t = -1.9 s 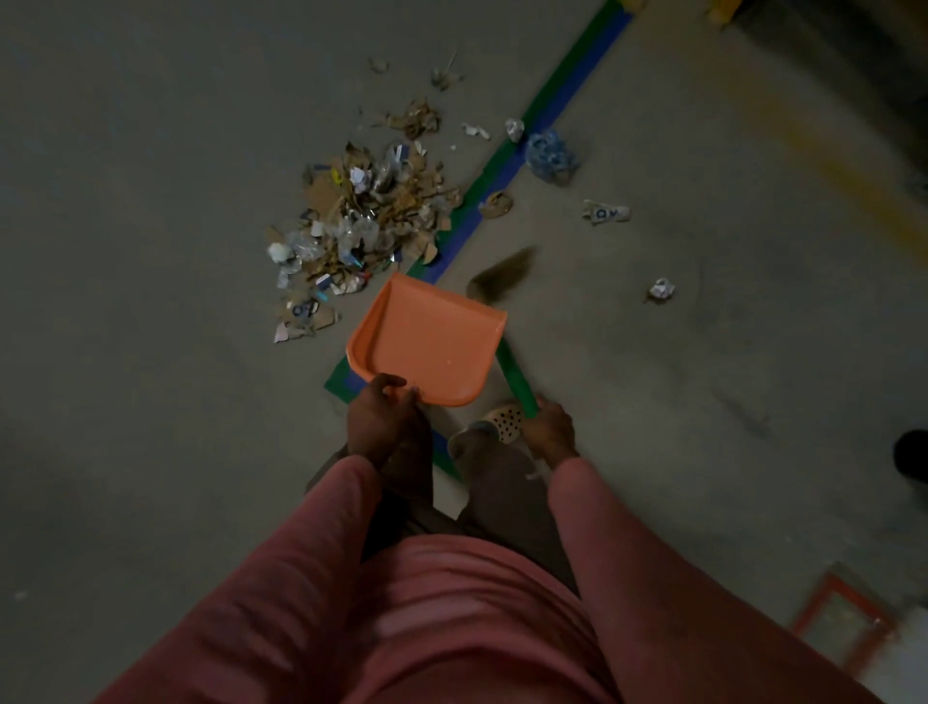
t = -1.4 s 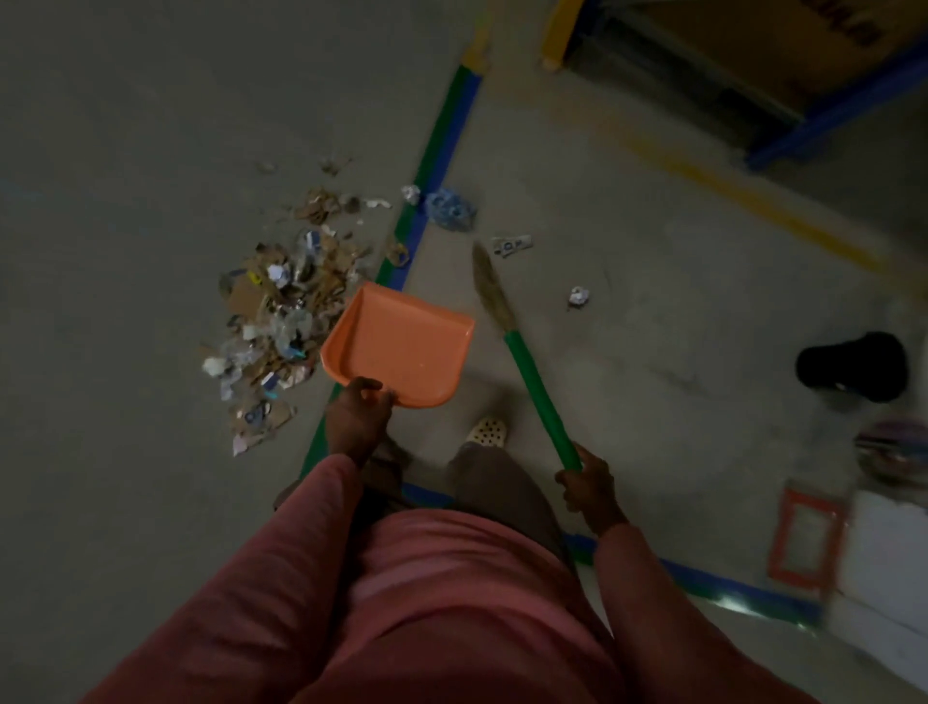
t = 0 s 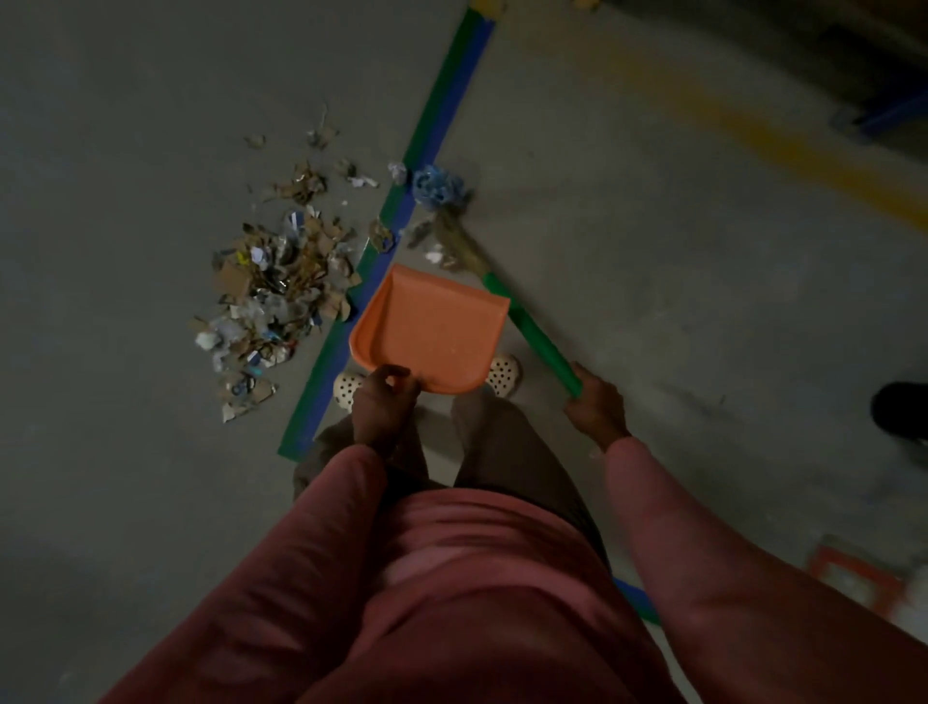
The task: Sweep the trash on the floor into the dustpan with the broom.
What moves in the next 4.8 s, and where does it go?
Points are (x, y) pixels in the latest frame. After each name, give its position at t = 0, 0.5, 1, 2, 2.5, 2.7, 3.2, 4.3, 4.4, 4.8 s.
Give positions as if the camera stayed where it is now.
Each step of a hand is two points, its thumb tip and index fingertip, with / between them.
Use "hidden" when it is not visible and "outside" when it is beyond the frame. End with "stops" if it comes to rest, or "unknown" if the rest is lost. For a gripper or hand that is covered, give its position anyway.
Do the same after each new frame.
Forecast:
orange plastic dustpan: (431, 332) (343, 318) (236, 331) (193, 300) (213, 223) (240, 202) (306, 213) (380, 201) (370, 192) (346, 166)
grass broom with green handle: (510, 308) (527, 309) (336, 276) (278, 249) (349, 90) (360, 92) (309, 144) outside outside (261, 55)
pile of paper, cardboard and plastic scraps: (276, 290) (276, 290) (259, 278) (214, 285) (217, 264) (217, 264) (230, 253) (235, 233) (235, 233) (214, 221)
crumpled blue plastic bag: (436, 187) (381, 156) (381, 156) (381, 156) (381, 156) (381, 156) (298, 217) (323, 209) stops
left hand: (419, 379)/(407, 376) (341, 364)/(333, 365) (240, 378)/(238, 383) (205, 335)/(212, 348) (235, 255)/(240, 273) (270, 228)/(273, 244) (349, 228)/(352, 244) (426, 205)/(427, 221) (417, 194)/(420, 208) (390, 159)/(395, 174)
right hand: (573, 406)/(572, 364) (555, 422)/(561, 392) (393, 347)/(392, 331) (402, 336)/(385, 289) (434, 173)/(430, 151) (430, 135)/(436, 135) (384, 149)/(382, 147) outside outside outside

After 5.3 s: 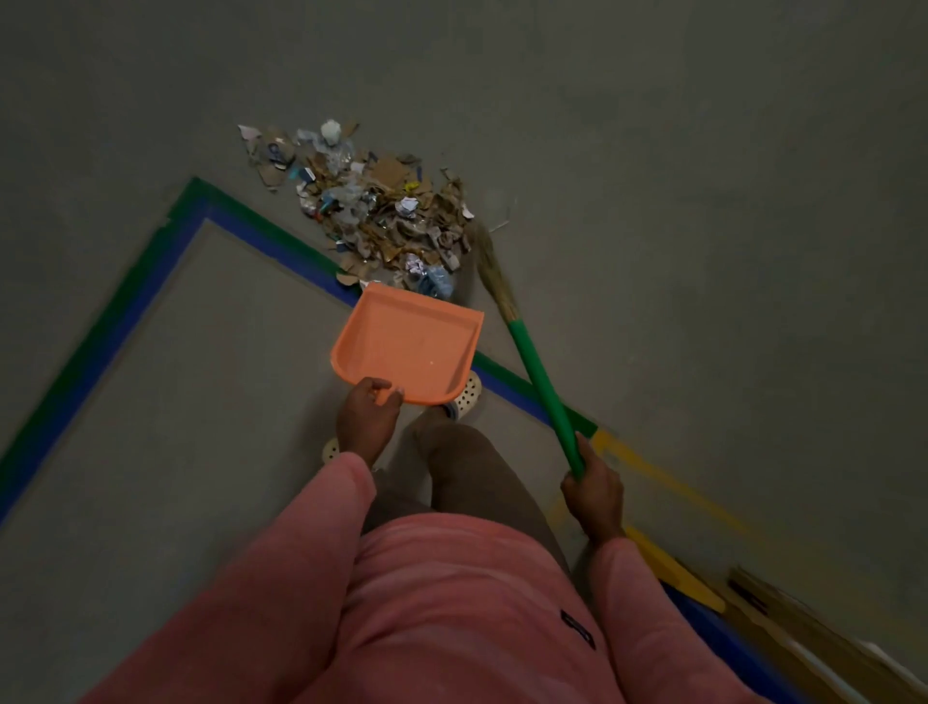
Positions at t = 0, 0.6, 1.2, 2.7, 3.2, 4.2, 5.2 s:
orange plastic dustpan: (409, 345) (281, 413) (219, 445) (250, 413) (223, 440) (238, 423) outside
grass broom with green handle: (528, 348) (415, 435) (341, 465) (322, 388) (309, 373) (329, 398) (52, 174)
pile of paper, cardboard and plastic scraps: (377, 210) (350, 242) (350, 242) (339, 227) (377, 209) stops
left hand: (401, 391)/(391, 391) (277, 465)/(267, 463) (220, 495)/(215, 494) (260, 464)/(252, 465) (236, 490)/(228, 491) (246, 475)/(235, 474) outside
right hand: (575, 479)/(580, 433) (446, 536)/(457, 505) (408, 527)/(407, 532) (361, 463)/(366, 472) (352, 434)/(355, 434) (383, 446)/(391, 441) (129, 234)/(127, 230)

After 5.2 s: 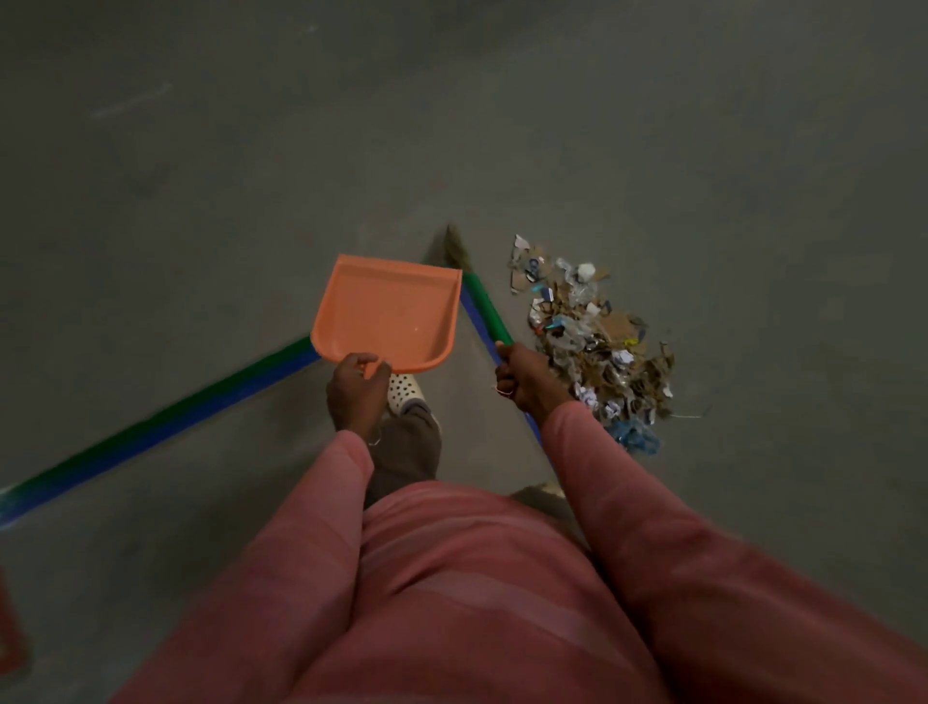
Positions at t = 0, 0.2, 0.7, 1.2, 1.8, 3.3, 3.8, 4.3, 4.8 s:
orange plastic dustpan: (389, 315) (371, 263) (372, 188) (400, 112) (382, 70) (475, 74) (529, 30) outside outside
grass broom with green handle: (478, 295) (484, 274) (453, 172) (483, 163) (429, 159) (508, 157) (545, 123) (589, 32) (569, 61)
pile of paper, cardboard and plastic scraps: (597, 345) (570, 312) (559, 240) (561, 189) (538, 203) (580, 195) (628, 171) (599, 337) (599, 337)
left hand: (386, 363)/(375, 360) (361, 310)/(353, 307) (356, 221)/(349, 224) (373, 144)/(365, 144) (345, 93)/(342, 93) (435, 80)/(432, 79) (494, 35)/(488, 36) outside outside
right hand: (497, 355)/(499, 354) (475, 323)/(477, 314) (429, 240)/(431, 240) (438, 185)/(442, 176) (409, 202)/(401, 199) (445, 178)/(432, 200) (496, 139)/(484, 163) (532, 41)/(513, 61) (526, 50)/(521, 50)

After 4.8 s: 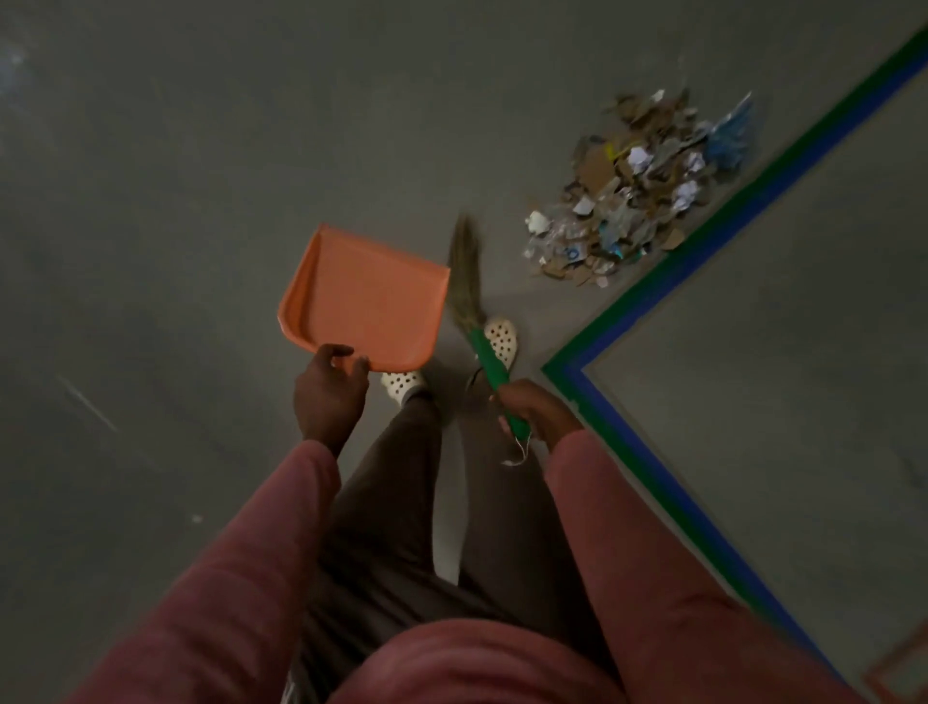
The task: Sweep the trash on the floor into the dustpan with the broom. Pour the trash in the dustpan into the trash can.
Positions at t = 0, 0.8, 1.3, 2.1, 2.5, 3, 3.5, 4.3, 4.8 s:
orange plastic dustpan: (365, 300) (407, 292) (460, 279) (512, 268) (515, 264) (515, 265) (512, 265) (535, 251) (584, 262)
grass broom with green handle: (477, 337) (478, 318) (557, 296) (583, 291) (608, 278) (591, 295) (578, 305) (581, 321) (639, 384)
pile of paper, cardboard and plastic scraps: (631, 189) (631, 189) (631, 189) (613, 211) (610, 218) (617, 213) (613, 215) (656, 158) (656, 158)
white paper wad: (538, 222) (538, 222) (538, 222) (538, 222) (515, 216) (519, 218) (500, 209) (536, 186) (599, 152)
left hand: (363, 354)/(351, 351) (400, 330)/(393, 328) (444, 317)/(436, 310) (493, 292)/(487, 286) (495, 284)/(491, 277) (490, 291)/(490, 280) (486, 295)/(485, 279) (500, 284)/(504, 264) (523, 298)/(525, 267)
right hand: (495, 402)/(495, 408) (474, 336)/(476, 345) (557, 342)/(578, 320) (587, 335)/(599, 309) (608, 323)/(624, 299) (593, 340)/(611, 315) (582, 351)/(598, 328) (579, 375)/(600, 345) (614, 473)/(657, 426)

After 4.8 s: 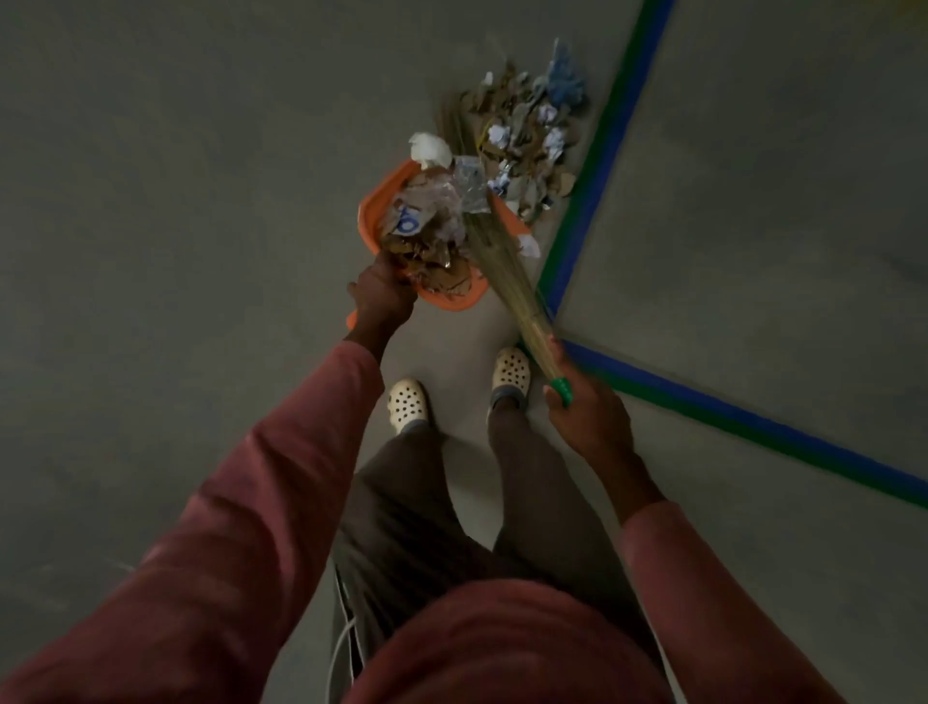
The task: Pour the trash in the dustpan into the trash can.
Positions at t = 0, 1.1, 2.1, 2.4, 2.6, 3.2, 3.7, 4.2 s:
orange plastic dustpan: (438, 237) (716, 271) outside outside outside outside outside outside
grass broom with green handle: (525, 308) (781, 415) outside outside outside outside outside outside
white paper wad: (429, 150) (731, 158) outside outside outside outside outside outside
left hand: (405, 290)/(397, 265) (663, 304)/(651, 271) outside outside outside outside outside outside
right hand: (546, 391)/(556, 334) (749, 494)/(799, 475) outside outside outside outside outside outside

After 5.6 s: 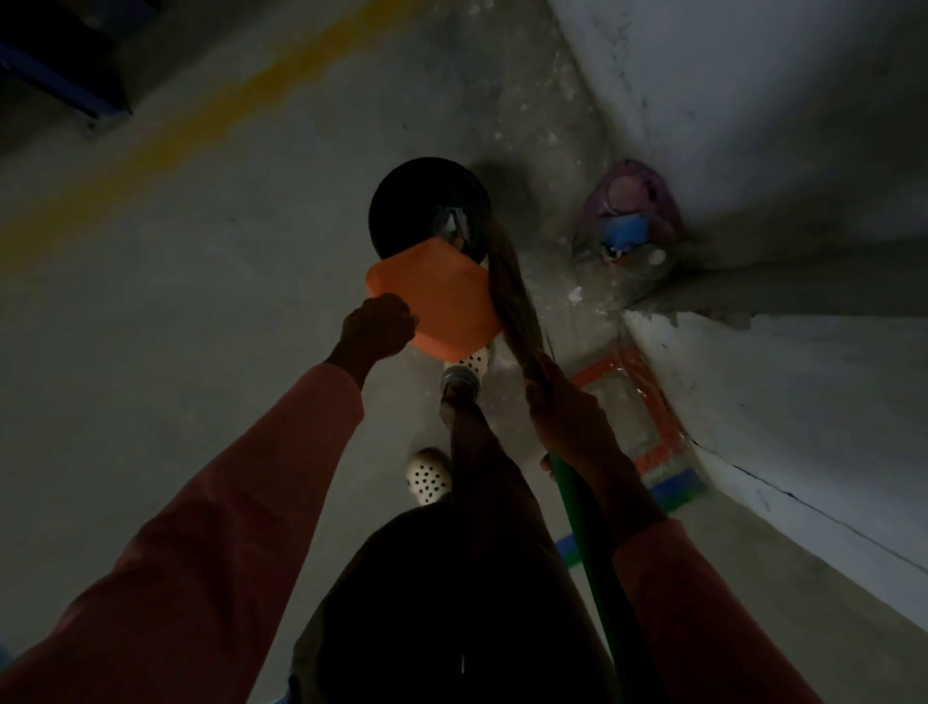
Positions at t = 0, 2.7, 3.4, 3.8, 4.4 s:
orange plastic dustpan: (438, 298) hidden hidden hidden (435, 343)
grass broom with green handle: (525, 334) hidden (560, 359) (560, 371) (564, 382)

